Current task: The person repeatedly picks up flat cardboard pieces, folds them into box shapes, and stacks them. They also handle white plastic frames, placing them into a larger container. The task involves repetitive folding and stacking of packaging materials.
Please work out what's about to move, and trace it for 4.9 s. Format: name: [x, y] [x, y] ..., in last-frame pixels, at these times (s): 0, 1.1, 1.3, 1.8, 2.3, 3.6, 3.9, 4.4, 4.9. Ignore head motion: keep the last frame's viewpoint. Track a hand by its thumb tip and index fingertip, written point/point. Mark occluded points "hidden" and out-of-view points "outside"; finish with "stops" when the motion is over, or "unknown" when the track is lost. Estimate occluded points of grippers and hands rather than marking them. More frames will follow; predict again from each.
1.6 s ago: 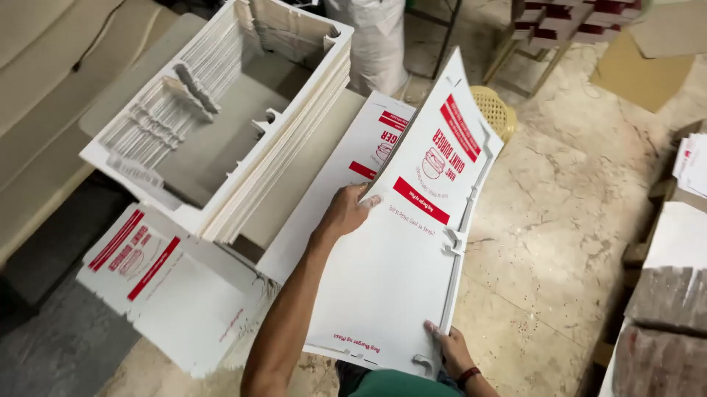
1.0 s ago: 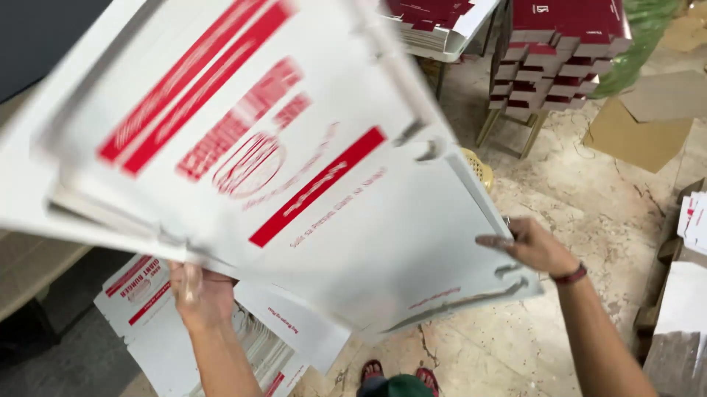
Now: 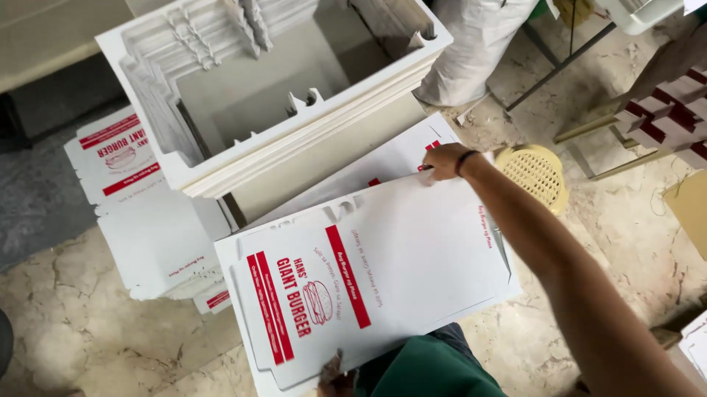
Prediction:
printed burger box blanks: [373, 270] [366, 260] [359, 261] [363, 265] [363, 261] [379, 250] [378, 252] [376, 258] [375, 253]
white cardboard offcut frame: [373, 270] [386, 263] [381, 263] [388, 262] [385, 254] [385, 251] [380, 255] stops
left hand: [337, 360]/[329, 351] [469, 293]/[451, 269] [497, 268]/[488, 232] [506, 266]/[491, 224] [501, 262]/[488, 219] [402, 318]/[401, 270] [394, 327]/[394, 274] [381, 313]/[394, 270] [377, 309]/[395, 270]
right hand: [430, 181]/[434, 173] [495, 250]/[509, 256] [500, 252]/[512, 254] [527, 241]/[513, 270] [505, 255]/[501, 278] [447, 308]/[433, 318] [404, 325]/[411, 356] [399, 321]/[398, 350] [393, 316]/[396, 346]

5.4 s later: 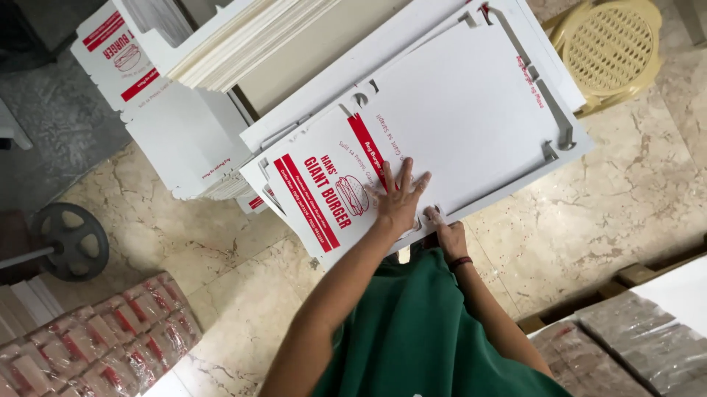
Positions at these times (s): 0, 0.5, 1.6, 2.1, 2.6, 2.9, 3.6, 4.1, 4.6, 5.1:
printed burger box blanks: [411, 141] [420, 143] [427, 146] [411, 152] [408, 145] stops
white cardboard offcut frame: [414, 143] [421, 146] [422, 146] [400, 153] [406, 158] [411, 158] [419, 155] [410, 159] [424, 143] [424, 113]
left hand: [401, 214]/[429, 174] [399, 206]/[429, 175] [328, 215]/[297, 199] [308, 251]/[311, 243] [311, 259]/[308, 257] [315, 262]/[310, 257] [317, 257]/[314, 256] [310, 246]/[316, 255] [300, 251]/[291, 247] [250, 264]/[245, 260]
right hand: [430, 212]/[429, 236] [423, 211]/[423, 228] [427, 215]/[426, 218] [496, 216]/[491, 219] [568, 126]/[568, 109] [572, 131]/[567, 119] [560, 113]/[569, 109] [542, 67]/[546, 76] [556, 46]/[555, 41] outside

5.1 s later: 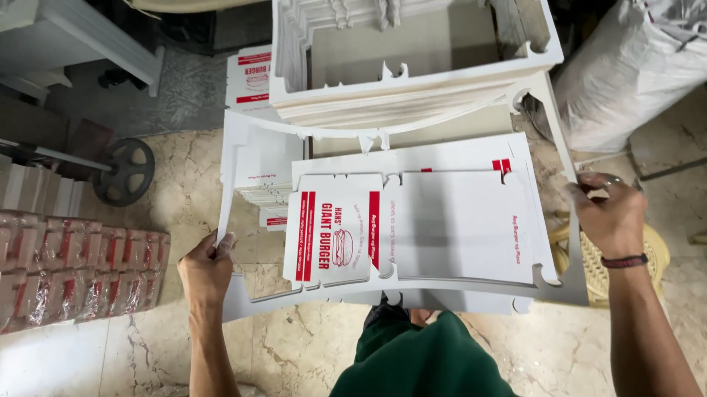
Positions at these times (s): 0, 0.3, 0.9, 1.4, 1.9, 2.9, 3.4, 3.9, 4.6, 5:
printed burger box blanks: [414, 229] [414, 229] [414, 229] [414, 229] [414, 229] [414, 229] [414, 229] [414, 229] [403, 242] [395, 271]
white cardboard offcut frame: [400, 204] [405, 147] [408, 28] [401, 60] [407, 54] [430, 33] [411, 43] [402, 39] [405, 23] [405, 23]
left hand: [229, 237]/[228, 233] [223, 174]/[221, 162] [258, 42]/[257, 51] [278, 50]/[264, 53] [277, 55]/[265, 59] [276, 61]/[273, 60] [290, 39]/[255, 30] [311, 104]/[317, 81] [298, 233]/[295, 226] [276, 279]/[280, 269]
right hand: [572, 186]/[580, 181] [592, 119]/[602, 117] outside outside outside unknown

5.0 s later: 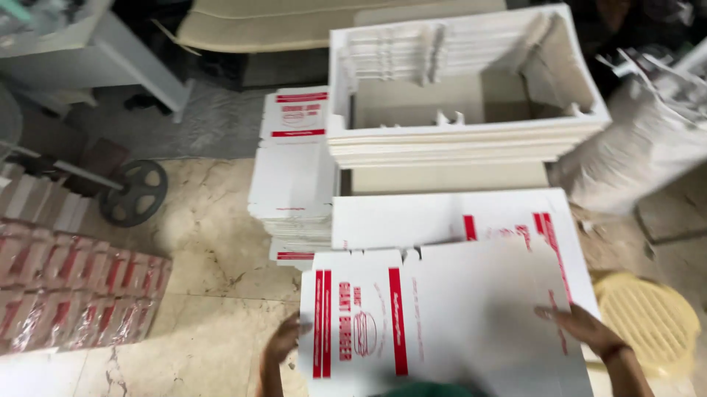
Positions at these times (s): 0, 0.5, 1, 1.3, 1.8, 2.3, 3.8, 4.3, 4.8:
printed burger box blanks: [431, 320] [276, 322] [207, 208] [221, 155] [275, 127] [286, 139] [305, 150] stops
printed cardboard sheets with borders: [453, 221] [453, 221] [453, 221] [453, 221] [453, 221] [453, 221] [453, 221] [441, 254] [441, 256]
left hand: [311, 321]/[314, 310] [185, 361]/[182, 357] [125, 197]/[122, 186] [158, 110]/[163, 100] [241, 49]/[239, 21] [203, 210]/[211, 198] [342, 230]/[340, 214] [349, 228]/[341, 217] [353, 268]/[330, 256]
right hand: [534, 307]/[541, 308] [332, 302]/[365, 304] [282, 233]/[289, 249] [269, 208]/[277, 215] [279, 188]/[277, 202] [287, 204]/[286, 220] unknown

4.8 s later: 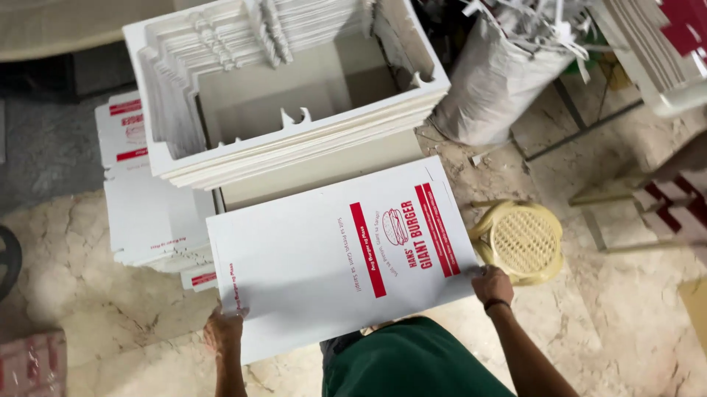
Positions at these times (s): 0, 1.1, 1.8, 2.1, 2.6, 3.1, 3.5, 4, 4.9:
printed cardboard sheets with borders: [342, 256] [351, 254] [344, 249] [345, 252] [353, 252] [362, 249] [370, 246] [365, 236] [346, 244]
left hand: [248, 308]/[220, 303] [247, 309]/[218, 297] [399, 335]/[420, 330] [355, 303]/[363, 292] [352, 304]/[364, 296] [240, 359]/[255, 338] [234, 340]/[242, 322] [183, 312]/[193, 295] [155, 361]/[143, 346]
right hand: [475, 274]/[481, 270] [464, 258]/[470, 262] [465, 248]/[472, 258] [482, 252]/[482, 253] [506, 285]/[470, 279] [463, 292]/[471, 265] [479, 254]/[487, 247] [499, 220]/[489, 208] [511, 228]/[507, 215]

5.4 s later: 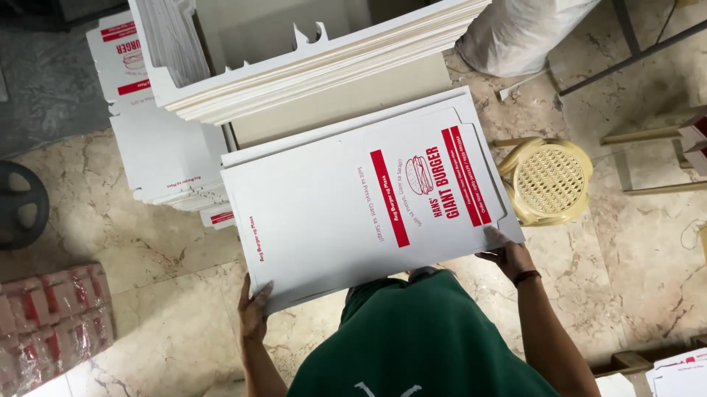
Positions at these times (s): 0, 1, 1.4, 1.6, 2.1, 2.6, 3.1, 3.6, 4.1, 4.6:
printed cardboard sheets with borders: [370, 204] [374, 201] [382, 191] [377, 199] [367, 199] [364, 197] [372, 190] [375, 204] [372, 202] [369, 200]
left hand: [270, 288]/[257, 269] [491, 207]/[443, 170] [454, 182]/[453, 156] [474, 205]/[439, 165] [423, 123]/[420, 97] [433, 166]/[440, 125] [427, 179]/[439, 141] [407, 216]/[406, 181] [364, 265]/[382, 243] [367, 259]/[403, 253]
right hand: [490, 232]/[491, 225] [500, 229]/[498, 246] [484, 238]/[492, 265] [496, 224]/[499, 254] [485, 132]/[480, 155] [451, 110]/[463, 118] [448, 134]/[456, 126] [495, 109]/[509, 87] [422, 252]/[421, 260] [393, 265]/[392, 272]

